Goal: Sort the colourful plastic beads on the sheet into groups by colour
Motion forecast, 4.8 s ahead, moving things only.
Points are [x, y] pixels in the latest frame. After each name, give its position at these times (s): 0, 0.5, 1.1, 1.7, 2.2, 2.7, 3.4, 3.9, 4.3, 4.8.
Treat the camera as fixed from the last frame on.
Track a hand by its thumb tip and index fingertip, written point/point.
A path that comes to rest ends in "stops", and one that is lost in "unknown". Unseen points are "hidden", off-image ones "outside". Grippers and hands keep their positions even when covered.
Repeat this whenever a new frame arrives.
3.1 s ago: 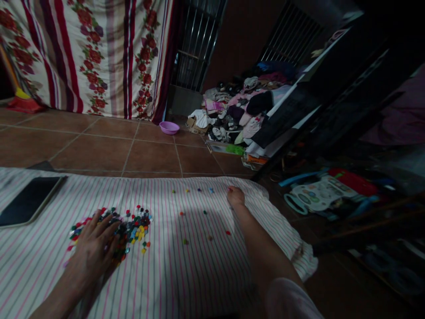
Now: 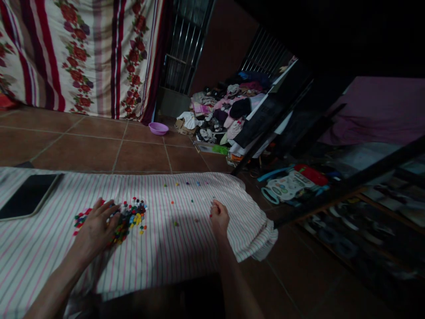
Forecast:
right hand: [215, 208]/[212, 202] [198, 200]/[193, 194] [182, 206]/[177, 203] [212, 205]/[209, 198] [181, 211]/[175, 209] [191, 211]/[185, 208] [223, 213]/[219, 206] [233, 220]/[228, 213] [223, 215]/[218, 211] [159, 229]/[152, 226]

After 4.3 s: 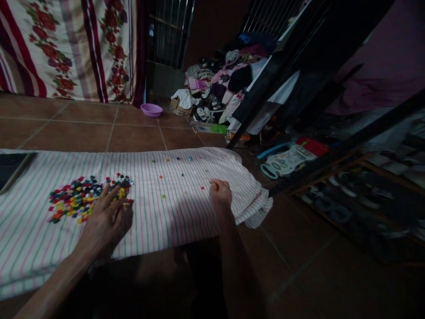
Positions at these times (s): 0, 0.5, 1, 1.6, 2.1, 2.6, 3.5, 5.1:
orange bead: hidden hidden hidden [129, 195] [158, 175] [168, 176] [161, 178] [161, 178]
left hand: [122, 208]/[129, 201] [113, 206]/[119, 200] [80, 207]/[86, 197] [64, 211]/[74, 205] [80, 204]/[89, 197] [87, 203]/[96, 197] unknown
right hand: [216, 186]/[211, 182] [145, 200]/[139, 197] [136, 194]/[132, 193] [133, 199]/[129, 201] [161, 177]/[156, 176] [169, 178]/[165, 175] [163, 178]/[161, 176] [125, 196]/[119, 194]

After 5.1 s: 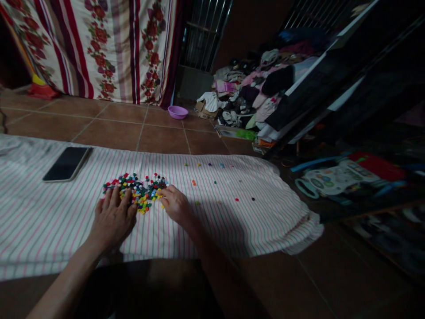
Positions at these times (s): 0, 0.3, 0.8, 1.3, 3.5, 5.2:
yellow bead: hidden hidden hidden [157, 194] [167, 188] hidden
left hand: [132, 208]/[130, 194] [132, 205]/[128, 191] [133, 207]/[130, 191] [135, 204]/[132, 190] outside [150, 197]/[148, 181]
right hand: [161, 197]/[156, 195] [162, 196]/[156, 195] [158, 199]/[156, 199] [159, 194]/[157, 195] [165, 189]/[167, 184] [165, 191]/[165, 183]

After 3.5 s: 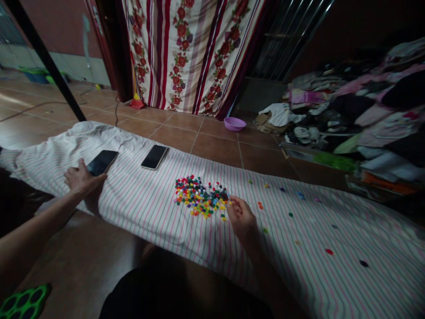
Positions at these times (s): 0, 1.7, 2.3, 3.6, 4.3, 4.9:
dark smartphone: [99, 165] [112, 157] stops
yellow bead: [230, 203] hidden [233, 206] [274, 207] [269, 189] [267, 188]
left hand: [105, 168]/[82, 159] [227, 209]/[227, 192] [230, 224]/[239, 213] [231, 224]/[242, 221] [231, 221]/[239, 220] [186, 190]/[189, 188]
right hand: [229, 204]/[229, 199] [228, 206]/[227, 197] [235, 206]/[231, 204] [272, 207]/[269, 205] [274, 194]/[267, 190] [270, 191]/[264, 188]

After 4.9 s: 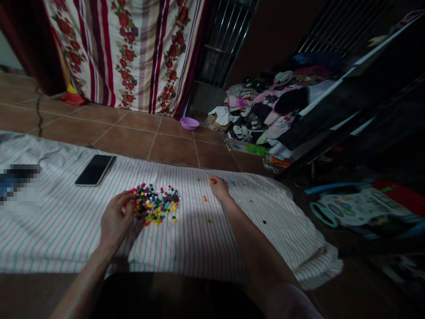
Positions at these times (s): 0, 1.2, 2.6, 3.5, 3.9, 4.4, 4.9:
orange bead: hidden hidden [186, 197] [208, 199] stops
left hand: [132, 202]/[137, 198] [132, 206]/[132, 199] [127, 210]/[123, 204] [129, 219]/[127, 212] [130, 215]/[123, 201] [128, 216]/[126, 203] [129, 219]/[129, 205]
right hand: [213, 183]/[209, 181] [180, 205]/[174, 203] [186, 201]/[182, 198] [210, 201]/[205, 198] [211, 202]/[205, 197] [189, 204]/[184, 203] [175, 210]/[171, 210]

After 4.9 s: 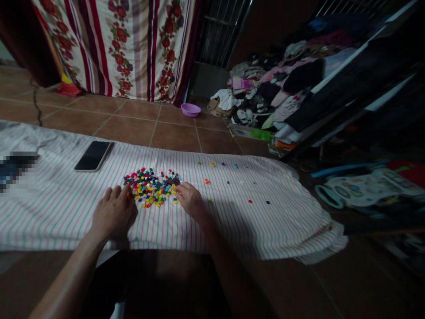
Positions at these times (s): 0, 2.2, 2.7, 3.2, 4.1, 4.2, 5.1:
yellow bead: [176, 189] [231, 178] [217, 164] [213, 162] [210, 167] stops
right hand: [177, 193]/[173, 193] [231, 181]/[228, 177] [219, 167]/[215, 164] [217, 167]/[212, 163] [170, 199]/[164, 200] [165, 201]/[159, 202] [163, 200]/[159, 199]

